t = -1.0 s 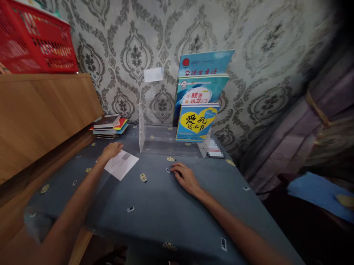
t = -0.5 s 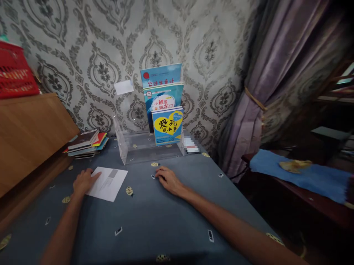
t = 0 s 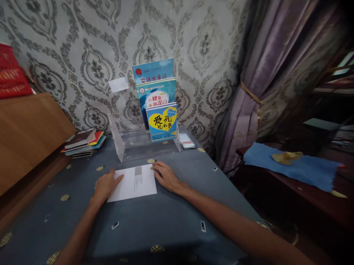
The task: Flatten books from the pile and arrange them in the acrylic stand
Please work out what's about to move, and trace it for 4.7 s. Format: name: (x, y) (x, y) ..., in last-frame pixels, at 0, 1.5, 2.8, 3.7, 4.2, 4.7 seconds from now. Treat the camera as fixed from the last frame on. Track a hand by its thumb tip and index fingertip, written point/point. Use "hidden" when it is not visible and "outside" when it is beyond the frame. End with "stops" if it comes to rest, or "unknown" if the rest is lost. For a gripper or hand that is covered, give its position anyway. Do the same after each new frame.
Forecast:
white booklet with grey stripe: (133, 183) (154, 188) (150, 187) (165, 189) (168, 190) (168, 189)
left hand: (121, 174)/(114, 176) (143, 177)/(147, 173) (142, 176)/(139, 178) (150, 183)/(144, 193) (153, 173)/(156, 169) (155, 173)/(157, 168)
right hand: (155, 171)/(150, 171) (166, 175)/(162, 170) (155, 194)/(150, 186) (160, 179)/(161, 182) (158, 184)/(154, 175) (164, 176)/(161, 170)

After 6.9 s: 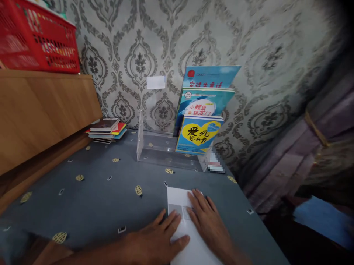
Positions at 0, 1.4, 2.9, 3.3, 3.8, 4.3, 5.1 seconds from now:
white booklet with grey stripe: (189, 227) (179, 173) stops
left hand: (174, 261)/(190, 238) (173, 178)/(174, 171) (167, 181)/(168, 170) (167, 179)/(172, 172) stops
right hand: (189, 209)/(186, 194) (191, 185)/(185, 186) (209, 166)/(204, 181) (199, 175)/(196, 187) (208, 109)/(206, 100) (199, 87)/(200, 90) (196, 95)/(195, 92)

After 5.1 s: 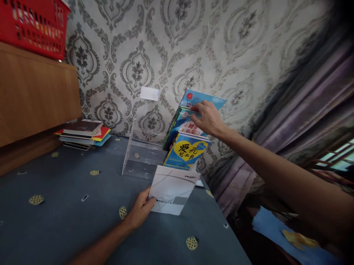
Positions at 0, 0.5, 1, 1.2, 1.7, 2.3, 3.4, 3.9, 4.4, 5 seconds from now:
white booklet with grey stripe: (172, 191) (154, 156) (160, 93) (175, 95) (179, 111) (189, 107) (195, 111) hidden hidden hidden
left hand: (157, 197)/(162, 188) (143, 168)/(146, 158) (150, 113)/(153, 103) (159, 113)/(163, 104) (167, 124)/(171, 117) (167, 119)/(164, 121) (170, 129)/(170, 130) (168, 133)/(171, 133) (170, 135)/(171, 132) (170, 132)/(170, 129)
right hand: (192, 115)/(190, 112) (193, 115)/(190, 114) (194, 116)/(191, 116) (194, 116)/(192, 116) (199, 108)/(200, 102) (206, 109)/(206, 109) (213, 114)/(208, 115) (213, 119)/(206, 118) (211, 118)/(206, 117) (212, 117)/(208, 115)

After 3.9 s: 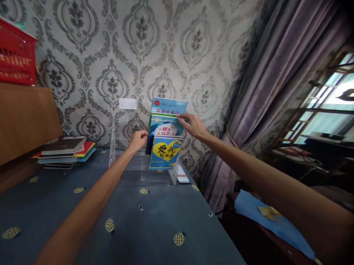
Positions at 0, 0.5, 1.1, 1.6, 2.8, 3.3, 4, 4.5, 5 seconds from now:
left hand: (147, 138)/(149, 137) (149, 139)/(149, 137) (147, 137)/(148, 134) (148, 135)/(147, 129) (143, 145)/(144, 141) (91, 161)/(93, 159) (74, 158)/(73, 151) (80, 152)/(73, 146) (75, 154)/(72, 148)
right hand: (179, 119)/(175, 119) (178, 119)/(175, 119) (178, 118)/(176, 117) (182, 122)/(182, 114) (185, 123)/(186, 119) (156, 211)/(145, 208) (145, 205)/(134, 204) (142, 212)/(137, 216) (142, 213)/(137, 218)

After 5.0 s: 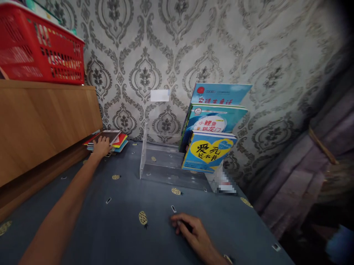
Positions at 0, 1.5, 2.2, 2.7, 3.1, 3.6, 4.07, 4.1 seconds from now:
paperback with blue-purple cover and brown back: (105, 137) (113, 180) (116, 196) (145, 229) (186, 241) (192, 241) (191, 244) (192, 246)
left hand: (112, 146)/(110, 140) (123, 175)/(121, 173) (118, 176)/(113, 173) (132, 198)/(122, 198) (149, 210)/(147, 205) (168, 215)/(173, 209) (171, 225)/(173, 211) (172, 230)/(173, 212)
right hand: (176, 219)/(169, 220) (176, 222)/(168, 223) (176, 224)/(167, 225) (183, 219)/(173, 217) (193, 213)/(184, 208) (180, 230)/(171, 216) (185, 224)/(180, 209) (185, 224)/(180, 209)

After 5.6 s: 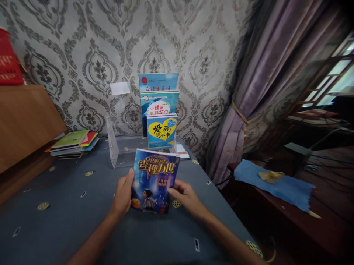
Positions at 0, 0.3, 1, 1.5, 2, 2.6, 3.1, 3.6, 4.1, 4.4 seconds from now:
paperback with blue-purple cover and brown back: (154, 182) (159, 185) (161, 190) (161, 191) (161, 191) (161, 192) (160, 190) (160, 190) (160, 190) (155, 189)
left hand: (134, 169)/(139, 182) (148, 174)/(145, 179) (144, 175)/(147, 171) (144, 176)/(146, 169) (144, 176)/(147, 168) (145, 175)/(149, 171) (174, 202)/(179, 192) (177, 213)/(182, 204) (172, 216)/(180, 209) (169, 217)/(169, 215)
right hand: (167, 188)/(163, 186) (169, 180)/(169, 181) (164, 178)/(161, 177) (147, 180)/(143, 171) (153, 178)/(150, 169) (168, 170)/(160, 167) (167, 171)/(159, 167) (167, 172)/(159, 168) (166, 172)/(160, 169) (171, 167)/(166, 164)

